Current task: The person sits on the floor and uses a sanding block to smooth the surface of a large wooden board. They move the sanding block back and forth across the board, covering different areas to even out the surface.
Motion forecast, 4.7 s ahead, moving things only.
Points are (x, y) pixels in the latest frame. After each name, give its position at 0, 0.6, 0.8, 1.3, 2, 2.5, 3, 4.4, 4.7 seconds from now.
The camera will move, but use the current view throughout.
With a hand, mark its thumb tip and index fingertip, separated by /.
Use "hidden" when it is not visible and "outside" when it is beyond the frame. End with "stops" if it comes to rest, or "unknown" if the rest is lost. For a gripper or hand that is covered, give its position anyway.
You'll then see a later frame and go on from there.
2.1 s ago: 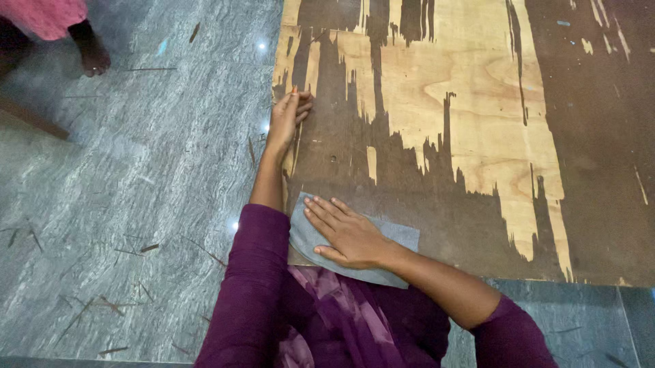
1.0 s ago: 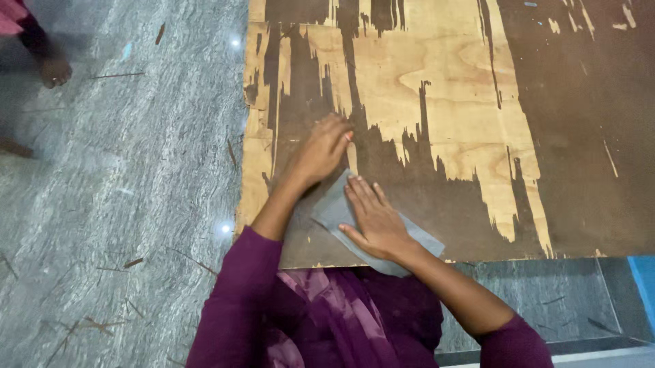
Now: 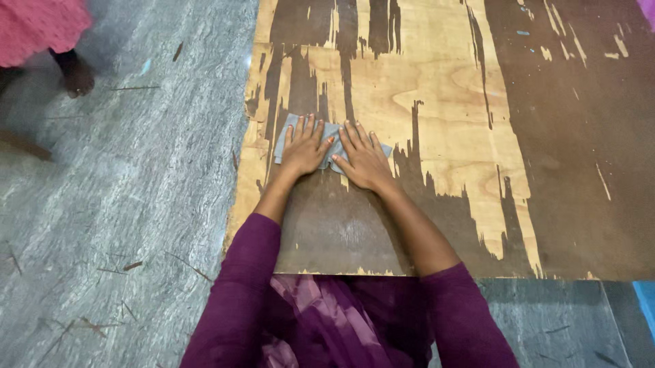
grey sandpaper sheet: (332, 145) (333, 233) (316, 202) (370, 180) (331, 167) (357, 210) (341, 161) (326, 207) (332, 221)
left hand: (333, 141)/(321, 121) (243, 101)/(271, 99) (242, 102)/(269, 101) (285, 113)/(298, 116) (282, 111)/(299, 115) (341, 143)/(341, 134) (312, 121)/(311, 118) (255, 97)/(286, 98) (254, 97)/(285, 98)
right hand: (334, 158)/(341, 130) (308, 253)/(302, 217) (280, 215)/(273, 181) (339, 173)/(345, 143) (297, 161)/(297, 133) (324, 213)/(318, 180) (303, 156)/(305, 129) (295, 217)/(282, 183) (299, 232)/(285, 200)

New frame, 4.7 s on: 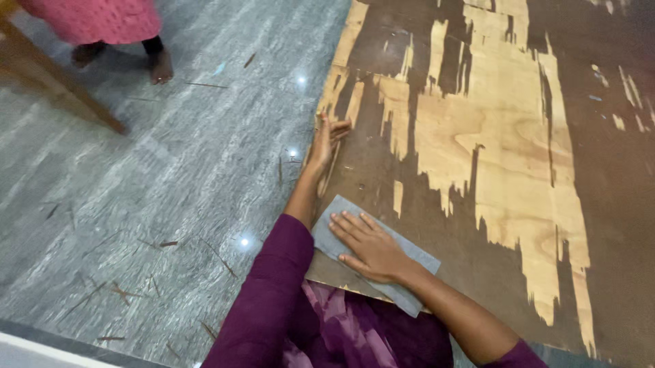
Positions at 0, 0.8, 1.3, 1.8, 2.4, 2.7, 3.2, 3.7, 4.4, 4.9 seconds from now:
grey sandpaper sheet: (376, 252) (397, 234) (400, 205) (443, 286) (462, 296) (455, 282) (454, 267) (438, 287) (461, 287) (463, 287)
left hand: (322, 117)/(348, 123) (353, 126)/(366, 133) (360, 146)/(363, 144) (427, 238)/(428, 213) (434, 291)/(436, 249) (439, 284)/(441, 241) (438, 271)/(434, 230) (409, 277)/(410, 240) (419, 272)/(429, 268) (429, 259)/(443, 232)
right hand: (341, 256)/(333, 221) (365, 223)/(368, 191) (371, 188)/(382, 162) (414, 261)/(439, 238) (463, 288)/(472, 269) (456, 300)/(492, 296) (458, 279)/(492, 271) (445, 308)/(481, 295) (446, 298)/(489, 287) (454, 306)/(490, 290)

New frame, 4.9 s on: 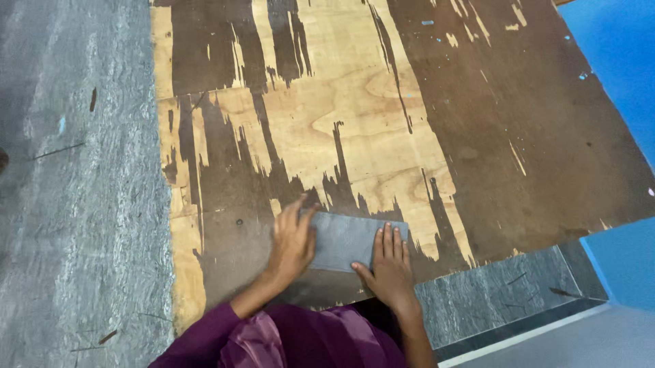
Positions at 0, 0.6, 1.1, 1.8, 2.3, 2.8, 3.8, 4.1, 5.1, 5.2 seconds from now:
grey sandpaper sheet: (353, 242) (356, 196) (342, 253) (355, 200) (336, 269) (354, 202) (273, 221) (249, 168) (237, 169) (231, 157)
left hand: (314, 234)/(314, 205) (360, 207)/(363, 178) (343, 274)/(349, 241) (357, 212)/(359, 186) (336, 282)/(332, 242) (353, 202)/(354, 176) (275, 230)/(264, 197) (251, 171)/(232, 146) (240, 168)/(221, 146) (234, 155)/(214, 135)
right hand: (354, 259)/(383, 228) (359, 207)/(388, 190) (360, 260)/(379, 244) (366, 206)/(389, 187) (344, 277)/(373, 254) (358, 210)/(387, 193) (285, 230)/(297, 196) (258, 174)/(271, 143) (245, 170)/(253, 141) (240, 158)/(249, 129)

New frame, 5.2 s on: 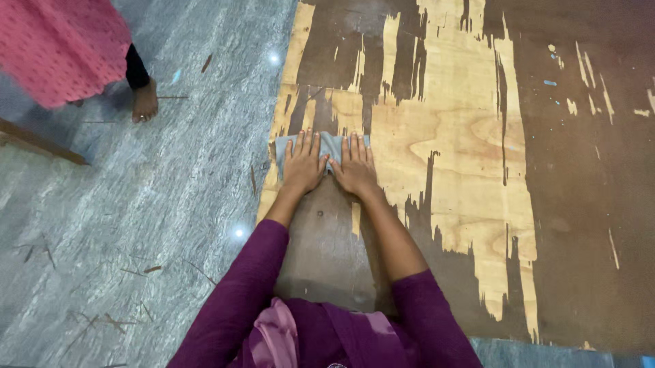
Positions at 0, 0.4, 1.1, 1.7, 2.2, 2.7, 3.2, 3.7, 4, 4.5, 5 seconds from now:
grey sandpaper sheet: (322, 156) (322, 222) (333, 218) (356, 223) (359, 215) (347, 185) (355, 258) (351, 265) (348, 273) (336, 258) (339, 176)
left hand: (327, 156)/(316, 132) (325, 234)/(313, 200) (269, 140)/(284, 138) (242, 134)/(257, 132) (230, 130)/(273, 113) (268, 132)/(283, 128) (333, 197)/(331, 183) (313, 260)/(317, 254) (307, 277)/(306, 270) (339, 266)/(346, 231) (342, 176)/(341, 151)
right hand: (331, 160)/(346, 137) (335, 230)/(350, 199) (295, 229)/(290, 202) (315, 235)/(319, 203) (325, 209)/(333, 186) (312, 182)/(312, 158) (334, 265)/(330, 242) (381, 268)/(383, 270) (386, 281)/(389, 289) (336, 285)/(341, 247) (333, 186)/(346, 155)

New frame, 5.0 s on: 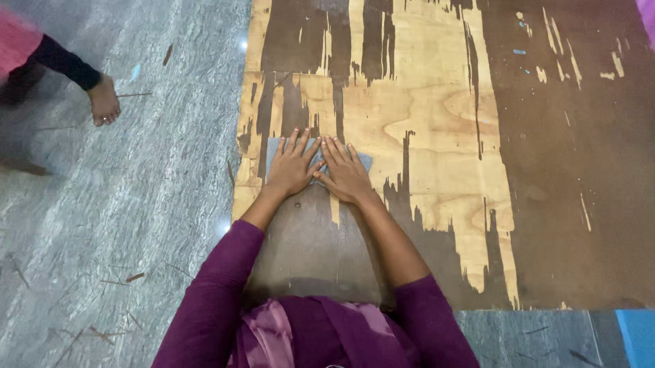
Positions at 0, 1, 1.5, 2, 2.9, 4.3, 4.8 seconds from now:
grey sandpaper sheet: (318, 164) (310, 187) (351, 213) (325, 224) (384, 277) (547, 219) (589, 223)
left hand: (321, 163)/(318, 137) (292, 233)/(275, 201) (296, 237)/(277, 205) (296, 235)/(275, 202) (352, 263)/(355, 229) (513, 249)/(524, 218) (520, 248)/(530, 221)
right hand: (313, 175)/(324, 141) (282, 195)/(277, 166) (325, 222)/(328, 190) (297, 241)/(287, 210) (353, 283)/(358, 250) (534, 220)/(552, 202) (572, 218)/(601, 206)

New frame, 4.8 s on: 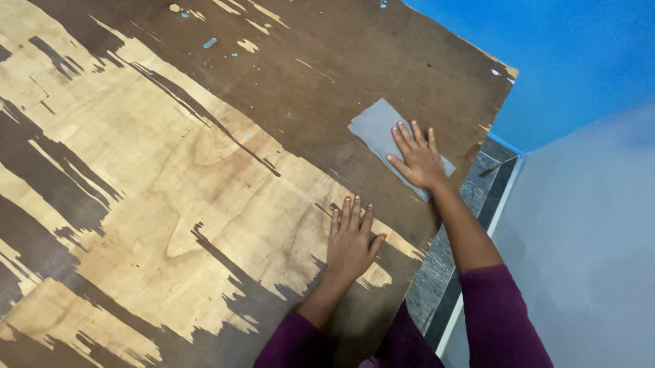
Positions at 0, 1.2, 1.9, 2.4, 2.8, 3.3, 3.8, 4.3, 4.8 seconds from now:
grey sandpaper sheet: (401, 149) (409, 139) (354, 276) outside (346, 353) (291, 355) outside outside outside
left hand: (384, 235)/(368, 204) (383, 239)/(361, 203) (337, 267)/(328, 244) (263, 300)/(268, 282) (220, 305)/(251, 278) (249, 311)/(257, 287) outside outside/(214, 354) outside
right hand: (388, 157)/(396, 128) (393, 144)/(405, 120) (343, 298)/(343, 254) outside outside/(329, 338) outside/(249, 349) outside outside/(234, 353) outside

